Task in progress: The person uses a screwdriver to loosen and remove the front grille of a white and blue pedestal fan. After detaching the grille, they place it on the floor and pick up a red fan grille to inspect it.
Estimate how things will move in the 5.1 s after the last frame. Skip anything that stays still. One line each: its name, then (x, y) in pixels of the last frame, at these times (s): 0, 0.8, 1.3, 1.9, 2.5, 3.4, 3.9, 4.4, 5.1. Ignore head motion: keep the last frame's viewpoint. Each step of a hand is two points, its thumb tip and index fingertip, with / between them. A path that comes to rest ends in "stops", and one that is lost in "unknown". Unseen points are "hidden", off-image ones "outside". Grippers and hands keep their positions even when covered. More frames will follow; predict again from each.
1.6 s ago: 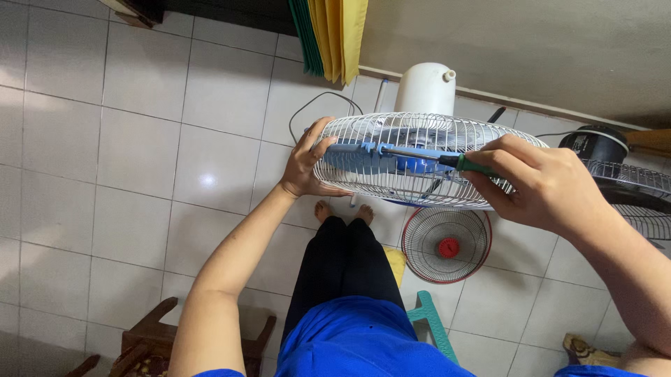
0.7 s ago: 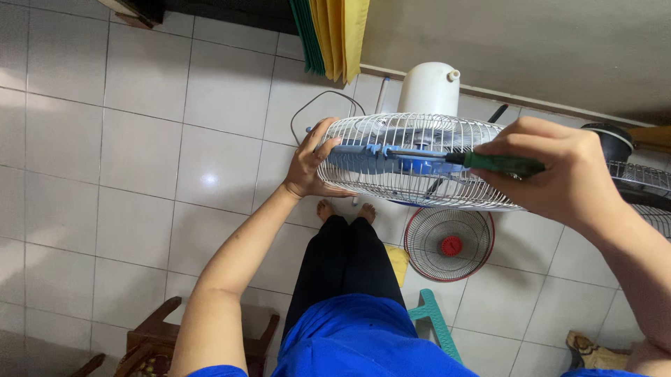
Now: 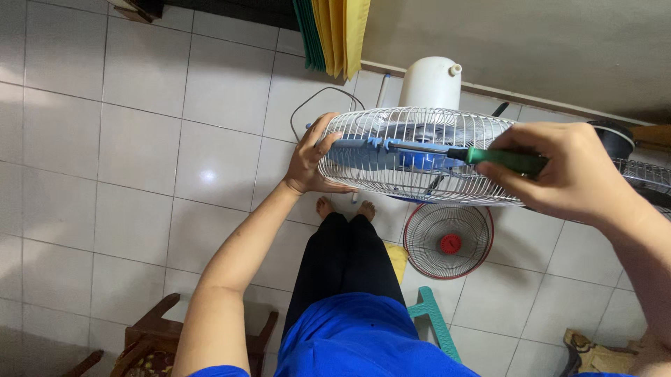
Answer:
right hand: (480, 174)/(494, 160) (491, 172)/(506, 169) (486, 168)/(494, 163) (490, 173)/(493, 151) (489, 176)/(501, 151) (493, 176)/(493, 151) (493, 181)/(498, 155) (502, 166)/(503, 167) (499, 163)/(502, 161)

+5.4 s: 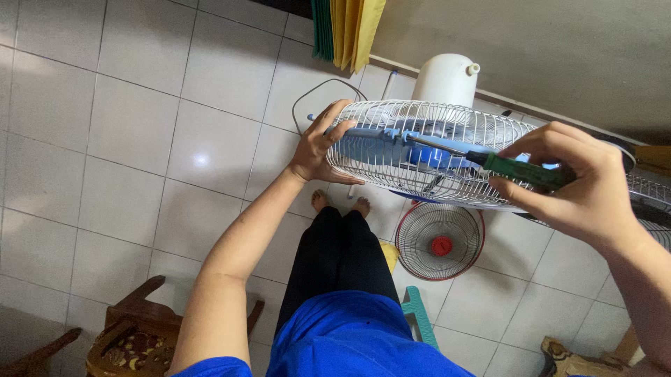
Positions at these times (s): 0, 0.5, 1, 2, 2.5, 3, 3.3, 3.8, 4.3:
green-handled screwdriver: (486, 160) (491, 159) (491, 158) (521, 160) (510, 116) (423, 131) (419, 155) (422, 168) (416, 168)
white and blue pedestal fan: (439, 154) (442, 156) (442, 155) (439, 156) (436, 153) (433, 151) (428, 150) stops
right hand: (501, 185)/(509, 161) (507, 179)/(523, 161) (512, 183)/(524, 162) (542, 180)/(543, 167) (508, 142)/(509, 114) (429, 143)/(401, 123) (444, 145)/(390, 131) (460, 138)/(392, 132) (441, 143)/(400, 129)

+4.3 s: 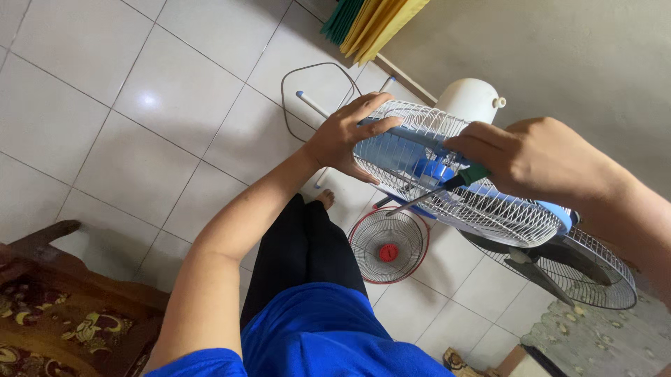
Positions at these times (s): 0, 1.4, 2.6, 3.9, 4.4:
green-handled screwdriver: (451, 184) (530, 195) (526, 187) stops
right hand: (482, 168)/(447, 143) (546, 215)/(546, 185) (540, 210)/(537, 178) (540, 213)/(542, 183) (540, 212)/(558, 197)

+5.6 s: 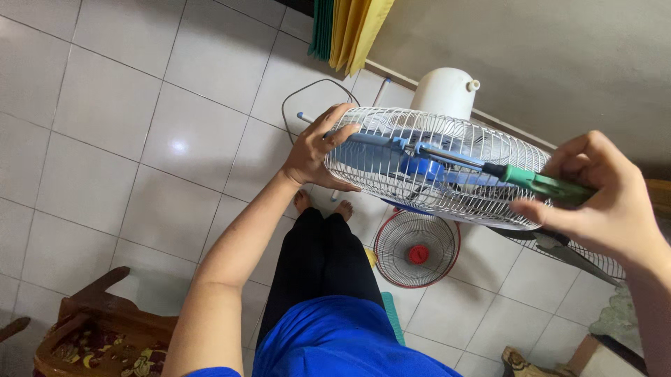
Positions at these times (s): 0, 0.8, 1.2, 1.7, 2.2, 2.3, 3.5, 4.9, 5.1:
green-handled screwdriver: (503, 173) (506, 166) (511, 169) (509, 169) (515, 168) (515, 167) (508, 161) (504, 158) (501, 157)
right hand: (518, 202)/(547, 170) (541, 179)/(552, 168) (546, 187)/(559, 177) (534, 192)/(552, 180) (539, 184)/(557, 175) (542, 187)/(564, 178) (527, 176)/(548, 160) (534, 172)/(548, 164) (530, 170)/(545, 156)

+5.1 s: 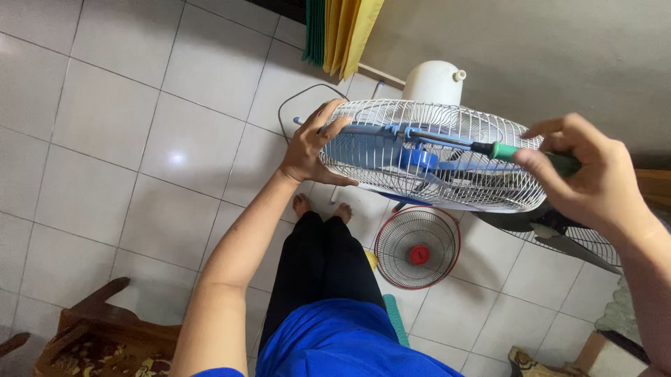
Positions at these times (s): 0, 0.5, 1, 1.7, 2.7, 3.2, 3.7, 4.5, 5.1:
right hand: (520, 161)/(534, 147) (516, 168)/(523, 151) (511, 168)/(524, 153) (521, 167)/(538, 152) (530, 163)/(539, 151) (528, 161)/(536, 150) (527, 155)/(532, 153) (515, 170)/(525, 152) (536, 160)/(541, 149)

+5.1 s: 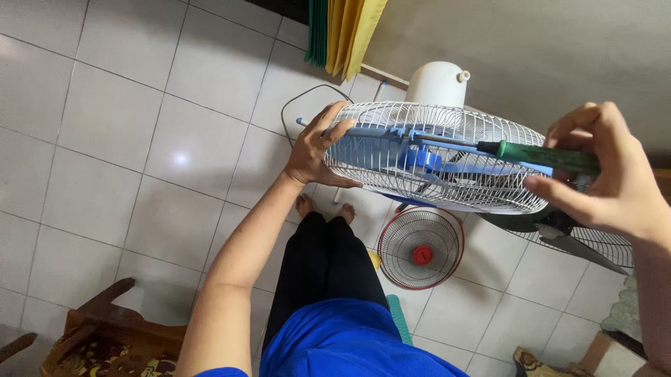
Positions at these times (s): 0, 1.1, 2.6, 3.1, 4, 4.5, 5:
green-handled screwdriver: (500, 150) (500, 150) (630, 157) (544, 173) (502, 202) (489, 207) (483, 198)
white and blue pedestal fan: (437, 157) (436, 158) (437, 153) (427, 153) (405, 150) stops
left hand: (364, 180)/(352, 122) (362, 183)/(352, 122) (356, 179)/(345, 118) (348, 181)/(344, 115) (329, 179)/(324, 111) (327, 183)/(327, 102) (330, 171)/(329, 86)
right hand: (540, 157)/(545, 146) (529, 167)/(550, 153) (589, 175)/(607, 164) (515, 185)/(524, 173) (485, 195)/(489, 187) (472, 205)/(471, 198) (466, 202)/(457, 203)

